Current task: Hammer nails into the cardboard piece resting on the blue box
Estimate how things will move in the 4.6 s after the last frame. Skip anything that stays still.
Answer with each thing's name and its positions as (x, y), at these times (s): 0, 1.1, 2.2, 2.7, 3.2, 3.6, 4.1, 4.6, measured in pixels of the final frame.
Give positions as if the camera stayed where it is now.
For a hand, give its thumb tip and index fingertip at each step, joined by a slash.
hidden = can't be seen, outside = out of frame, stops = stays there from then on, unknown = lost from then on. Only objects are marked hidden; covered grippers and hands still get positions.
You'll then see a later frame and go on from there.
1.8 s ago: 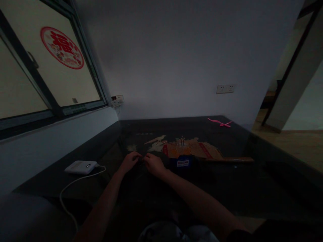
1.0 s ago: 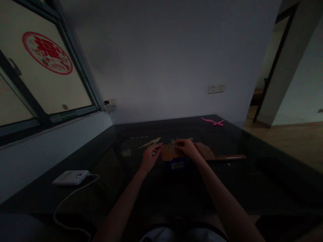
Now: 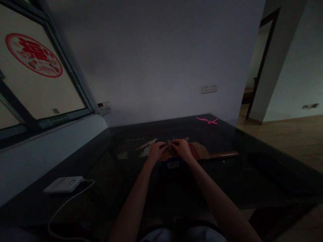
small metal nail: (169, 145) (146, 146) (133, 166) (132, 168) (132, 168) (132, 168) hidden hidden
left hand: (167, 146)/(168, 147) (147, 148)/(147, 150) (132, 166)/(133, 164) (132, 164)/(133, 164) (132, 163)/(133, 162) (132, 158)/(134, 155) (175, 164)/(178, 139) (174, 163)/(179, 141)
right hand: (171, 144)/(171, 145) (171, 143)/(169, 144) (134, 174)/(132, 175) (136, 175)/(136, 174) (134, 176)/(132, 174) (176, 185)/(173, 186) unknown

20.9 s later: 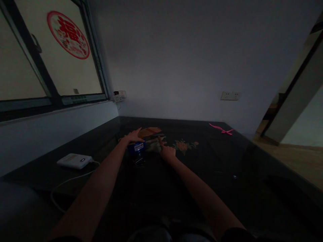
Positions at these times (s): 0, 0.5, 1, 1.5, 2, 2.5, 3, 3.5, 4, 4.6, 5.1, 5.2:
torn brown cardboard piece: (141, 134) (153, 139) (168, 145) (185, 152) (186, 150) (189, 150) (186, 151) stops
blue box with label: (137, 147) (147, 153) (158, 159) (173, 167) (175, 164) stops
wooden-handled hammer: (162, 145) (188, 152) (207, 159) (211, 168) (215, 170) stops
right hand: (163, 150)/(162, 148) (191, 161)/(188, 154) (210, 173)/(208, 164) (213, 175)/(209, 165) (216, 181)/(214, 171) stops

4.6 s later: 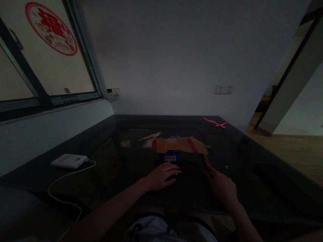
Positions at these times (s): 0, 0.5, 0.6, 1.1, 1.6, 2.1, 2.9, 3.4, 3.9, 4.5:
left hand: (176, 180)/(182, 172) (163, 182)/(169, 175) (163, 185)/(169, 176) (164, 178)/(171, 171) (163, 176)/(168, 174) (163, 176)/(167, 175) (161, 173)/(166, 171) (154, 163)/(158, 162) (155, 164)/(158, 164) (155, 165)/(158, 165)

